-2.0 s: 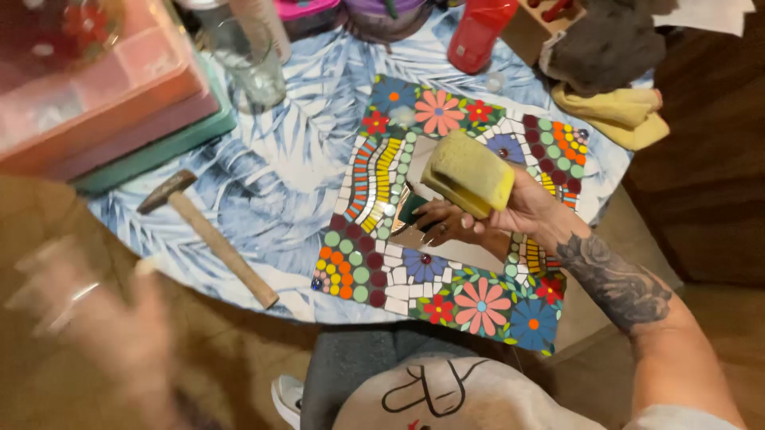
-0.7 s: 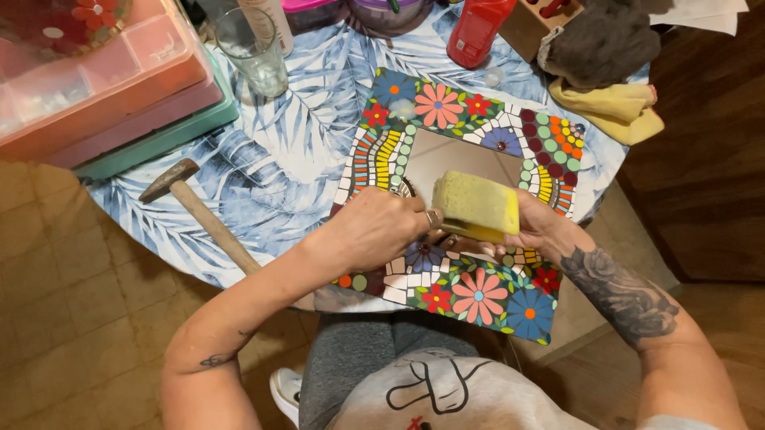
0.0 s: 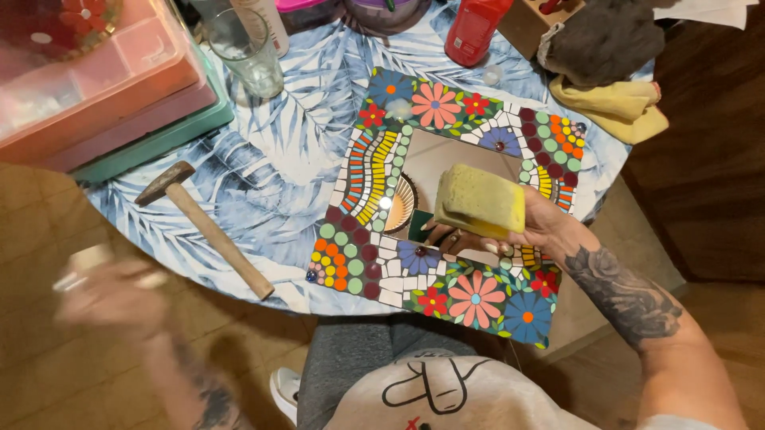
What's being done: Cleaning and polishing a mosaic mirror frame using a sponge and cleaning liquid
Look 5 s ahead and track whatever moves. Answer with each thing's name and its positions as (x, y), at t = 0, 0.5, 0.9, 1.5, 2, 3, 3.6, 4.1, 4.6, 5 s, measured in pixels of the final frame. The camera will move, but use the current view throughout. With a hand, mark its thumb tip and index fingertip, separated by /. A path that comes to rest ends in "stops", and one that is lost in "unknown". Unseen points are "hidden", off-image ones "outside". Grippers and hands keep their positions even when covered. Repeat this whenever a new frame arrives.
yellow and green sponge: (480, 203) (474, 202) (476, 205) (514, 197) (443, 121) (390, 89) (368, 106) (366, 128) (378, 152) (371, 175)
left hand: (85, 271)/(132, 269) (222, 254)/(211, 219) (429, 188)/(428, 206) (220, 213)/(235, 219) (248, 261)/(177, 244) (316, 261)/(300, 231) (327, 268)/(305, 234) (331, 270)/(304, 233) stops
right hand: (495, 176)/(458, 195) (492, 180)/(479, 194) (498, 181)/(478, 190) (526, 170)/(502, 174) (446, 138)/(442, 103) (403, 108)/(384, 84) (384, 124)/(365, 106) (386, 142)/(362, 127) (399, 164)/(373, 155) (390, 188)/(366, 176)

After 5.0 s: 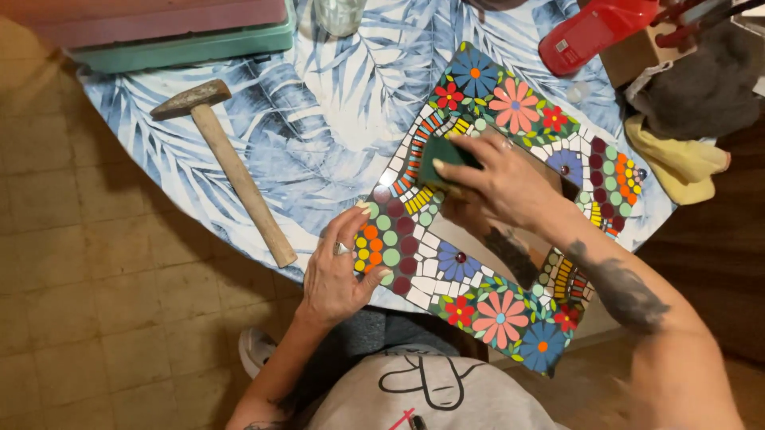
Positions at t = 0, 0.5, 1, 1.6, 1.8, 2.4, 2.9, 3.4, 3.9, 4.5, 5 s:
yellow and green sponge: (447, 165) (451, 183) (471, 157) (459, 85) (421, 164) (412, 142) (397, 177) (424, 145) (423, 140) (447, 121) (436, 189)
left hand: (392, 268)/(368, 212) (392, 270)/(368, 214) (391, 269)/(368, 213) (386, 269)/(364, 212) (387, 271)/(361, 212) (373, 271)/(347, 212) (363, 275)/(339, 210) (362, 274)/(339, 213) (364, 272)/(341, 212) (365, 271)/(342, 211) (370, 271)/(349, 211)
right hand: (462, 186)/(444, 165) (463, 207)/(448, 189) (482, 181)/(468, 160) (463, 108)/(460, 81) (437, 177)/(414, 160) (435, 168)/(414, 146) (416, 196)/(398, 179) (440, 167)/(418, 150) (440, 152)/(415, 140) (456, 140)/(439, 123) (455, 204)/(432, 194)

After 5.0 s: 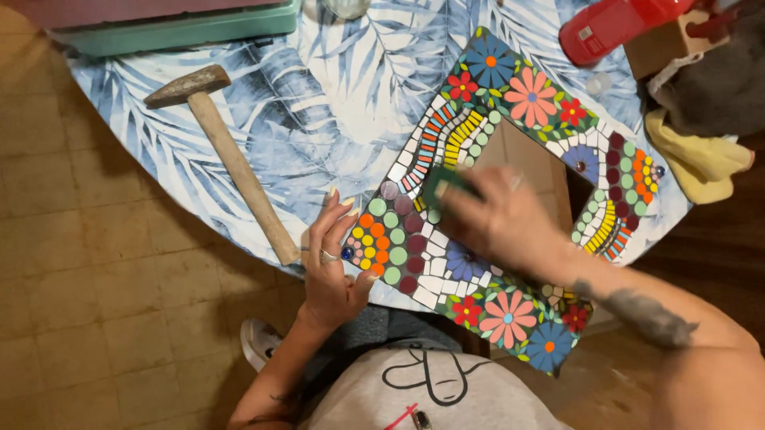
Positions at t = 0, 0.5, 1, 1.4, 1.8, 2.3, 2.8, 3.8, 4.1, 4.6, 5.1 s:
yellow and green sponge: (448, 190) (457, 168) (458, 178) (574, 99) (521, 71) (493, 31) (494, 26) (514, 51) (554, 97) (618, 119) (636, 158)
floral mosaic framed mirror: (503, 198) (507, 201) (508, 199) (515, 199) (525, 195) (519, 195) (508, 190) (517, 193) (513, 191) (518, 194) (531, 198)
right hand: (468, 207)/(444, 195) (465, 196)/(448, 173) (470, 201)/(455, 181) (586, 123)/(579, 80) (520, 93)/(521, 61) (503, 55)/(493, 24) (506, 44)/(492, 19) (513, 80)/(514, 45) (554, 124)/(552, 92) (630, 134)/(624, 102) (636, 50)/(687, 14)

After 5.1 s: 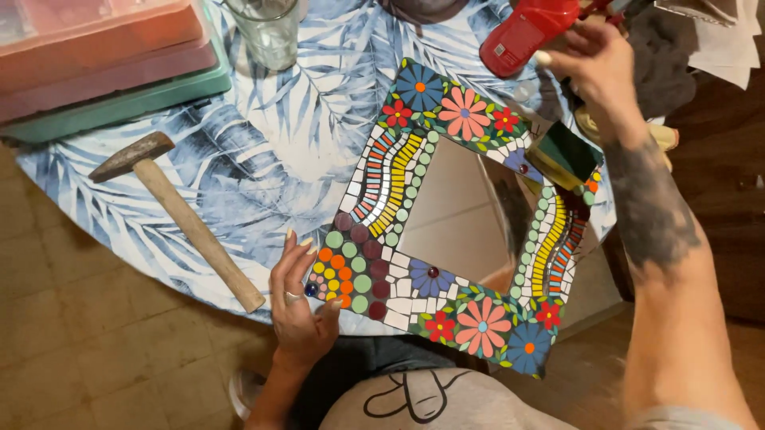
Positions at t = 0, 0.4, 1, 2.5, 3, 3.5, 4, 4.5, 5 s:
yellow and green sponge: (564, 155) (564, 155) (564, 155) (564, 155) (565, 145) (500, 128) (491, 123) (474, 122) (480, 126)
red plastic bottle: (527, 31) (549, 47) (540, 171) (525, 37) stops
right hand: (539, 62)/(577, 24) (538, 52)/(562, 22) (532, 179)/(536, 159) (520, 44)/(543, 16) (567, 172)/(576, 125) (510, 158)/(509, 125) (504, 144)/(498, 111) (480, 138)/(472, 111) (489, 150)/(477, 126)

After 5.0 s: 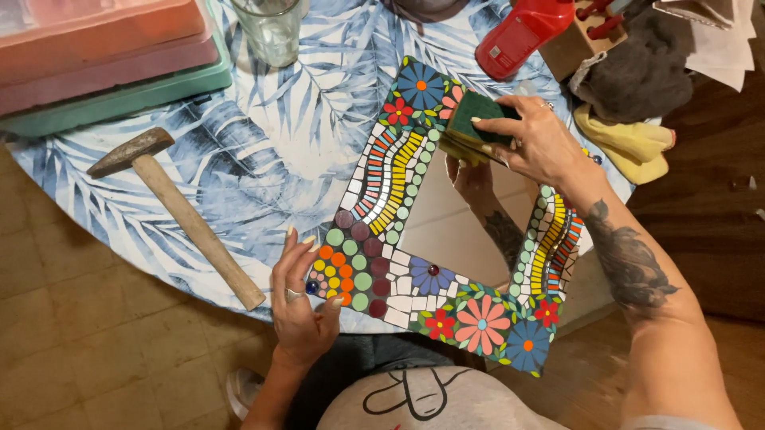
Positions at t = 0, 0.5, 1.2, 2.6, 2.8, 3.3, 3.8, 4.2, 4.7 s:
yellow and green sponge: (480, 123) (528, 147) (498, 136) (411, 212) (398, 223) (372, 249) (386, 197) (379, 205) (364, 216)
floral mosaic framed mirror: (459, 210) (474, 213) (464, 210) (444, 213) (444, 212) (437, 214) (428, 218) (423, 222) (420, 225)
right hand: (489, 147)/(477, 123) (536, 172)/(524, 149) (512, 152)/(500, 128) (434, 237)/(411, 214) (418, 238)/(394, 224) (400, 263)/(369, 252) (412, 216)/(390, 199) (409, 217)/(378, 211) (393, 216)/(359, 209)

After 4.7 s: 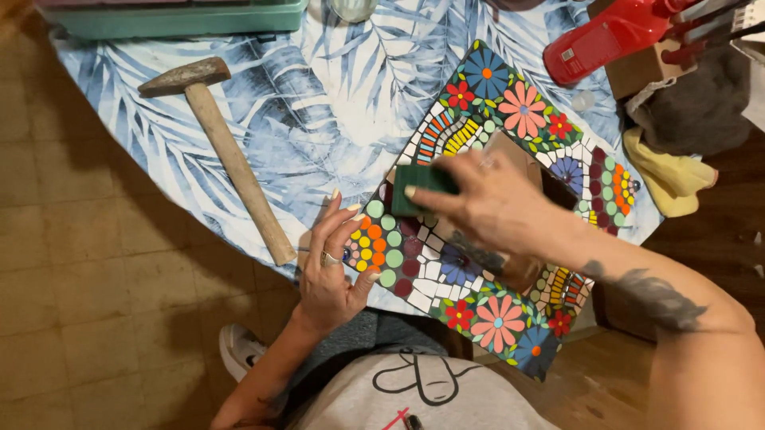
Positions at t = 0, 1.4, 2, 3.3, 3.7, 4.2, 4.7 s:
yellow and green sponge: (423, 190) (404, 170) (410, 171) (485, 69) (580, 160) (504, 181) (473, 96)
floral mosaic framed mirror: (491, 209) (481, 204) (466, 197) (485, 195) (521, 214) (524, 251) (511, 250)
left hand: (382, 272)/(362, 219) (377, 271)/(357, 218) (372, 272)/(352, 213) (367, 262)/(357, 216) (383, 306)/(376, 262) (402, 363)/(406, 331) (433, 363)/(443, 333)
right hand: (451, 196)/(418, 182) (440, 180)/(405, 164) (454, 194)/(413, 176) (503, 91)/(484, 60) (599, 172)/(598, 138) (515, 203)/(506, 179) (492, 128)/(465, 101)

